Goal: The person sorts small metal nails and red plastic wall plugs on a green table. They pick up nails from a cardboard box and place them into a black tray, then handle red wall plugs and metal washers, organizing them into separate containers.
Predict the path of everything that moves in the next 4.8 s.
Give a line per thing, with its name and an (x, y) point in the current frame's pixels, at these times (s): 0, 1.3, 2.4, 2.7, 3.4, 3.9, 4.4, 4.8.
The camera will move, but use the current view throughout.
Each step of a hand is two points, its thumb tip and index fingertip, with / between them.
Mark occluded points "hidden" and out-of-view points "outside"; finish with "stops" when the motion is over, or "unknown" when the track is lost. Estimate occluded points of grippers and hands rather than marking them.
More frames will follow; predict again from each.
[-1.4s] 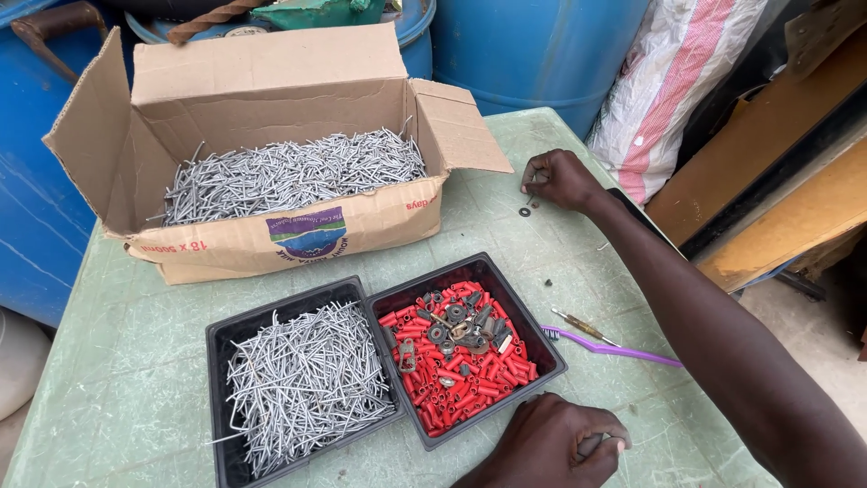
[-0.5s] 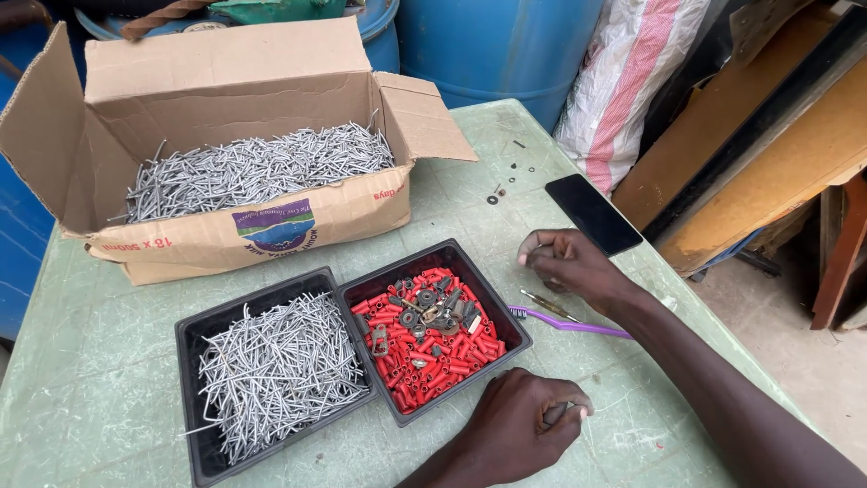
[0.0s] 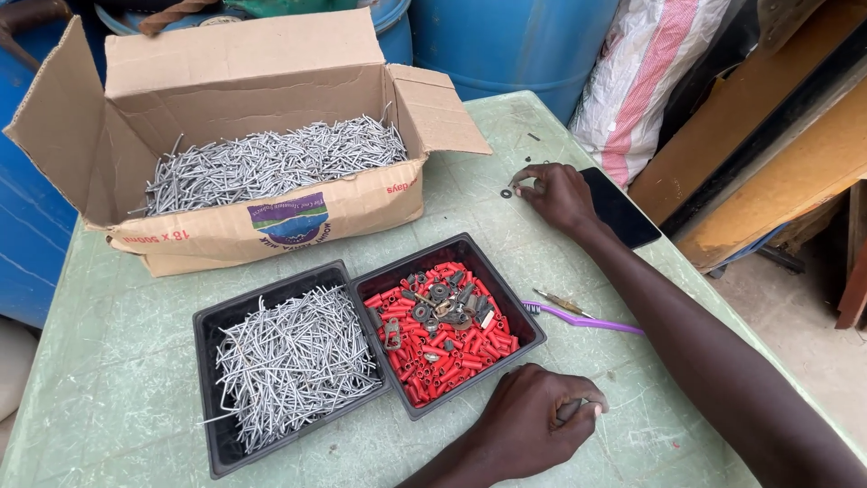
black washer: (505, 192) hidden hidden hidden hidden (628, 140) hidden hidden
left hand: (590, 412)/(597, 420) (589, 414)/(601, 417) (587, 412)/(590, 420) (591, 415)/(597, 421) (593, 417)/(601, 421) (612, 270)/(634, 265) (511, 160)/(523, 150) (517, 163)/(521, 163)
right hand: (516, 192)/(512, 184) (528, 174)/(527, 169) (528, 138)/(533, 143) (548, 110)/(553, 131) (545, 137)/(547, 142) (622, 116)/(626, 127) (589, 144)/(586, 158) (527, 197)/(525, 218)

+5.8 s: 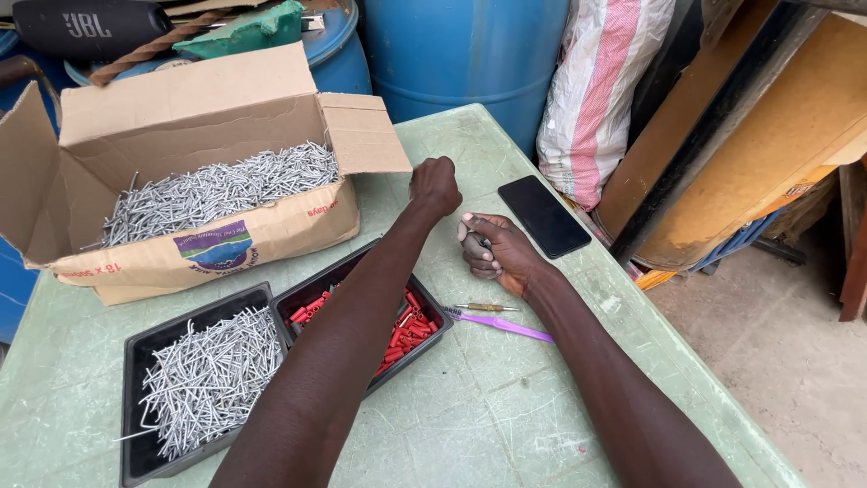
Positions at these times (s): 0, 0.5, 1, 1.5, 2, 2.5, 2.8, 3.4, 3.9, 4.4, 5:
black tray of red wall plugs: (373, 319) (373, 319) (373, 319) (373, 319) (373, 319) (373, 319) (373, 319) (373, 319) (373, 319) (373, 319) (402, 261)
left hand: (448, 192)/(447, 190) (444, 226)/(453, 225) (350, 232)/(357, 220) (342, 303)/(360, 280) (328, 353)/(348, 322) (342, 369)/(362, 348) (319, 393)/(346, 379) (182, 441)/(190, 408) (98, 408)/(82, 356) (147, 396)/(133, 365) (147, 396)/(138, 358)
right hand: (462, 216)/(455, 233) (451, 210)/(452, 220) (372, 212)/(366, 234) (352, 280)/(333, 299) (499, 310)/(495, 306) (541, 224)/(526, 214) (531, 237)/(530, 239) (308, 287)/(283, 249) (217, 161)/(205, 126) (411, 282)/(439, 271) (456, 251)/(448, 255)

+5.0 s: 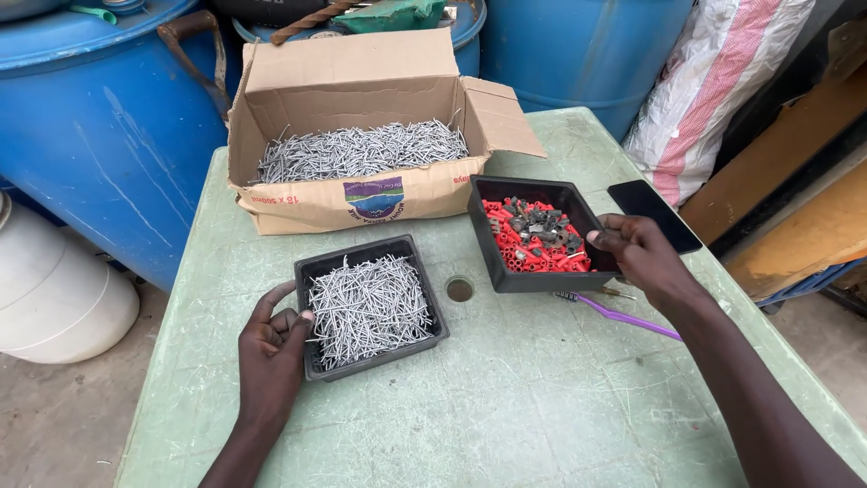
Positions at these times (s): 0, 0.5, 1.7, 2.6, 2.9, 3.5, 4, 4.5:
black tray of nails: (370, 308) (368, 306) (353, 312) (283, 130) (289, 140) (292, 146) stops
black tray of red wall plugs: (539, 235) (565, 207) (536, 185) stops
left hand: (310, 315)/(302, 282) (307, 313)/(301, 280) (258, 278)/(255, 258) (213, 172)/(240, 168) (214, 171)/(242, 175) (213, 153)/(225, 142) (196, 150)/(208, 139) (207, 182)/(217, 175)
right hand: (585, 234)/(572, 238) (613, 204)/(628, 217) (410, 352)/(417, 348) (338, 157)/(333, 148) (342, 174)/(338, 162) (338, 173)/(338, 162) (513, 124)/(504, 106) (569, 230)/(573, 210)

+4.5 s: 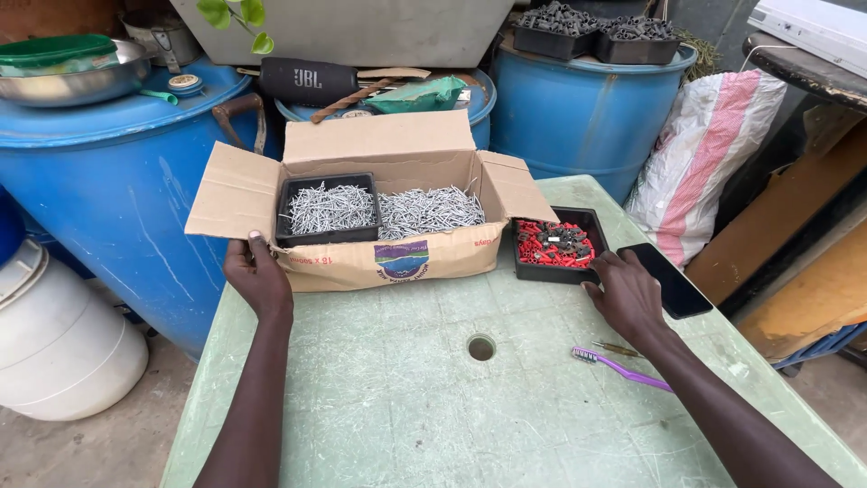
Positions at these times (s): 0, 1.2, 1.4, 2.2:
black tray of red wall plugs: (559, 245) (452, 180) (445, 187) (428, 198)
left hand: (252, 241)/(260, 235) (269, 242)/(268, 235) (270, 243)/(275, 233) (286, 243)/(265, 220)
right hand: (589, 288)/(592, 270) (509, 212)/(503, 196) (483, 209)/(476, 193) (441, 231)/(446, 213)

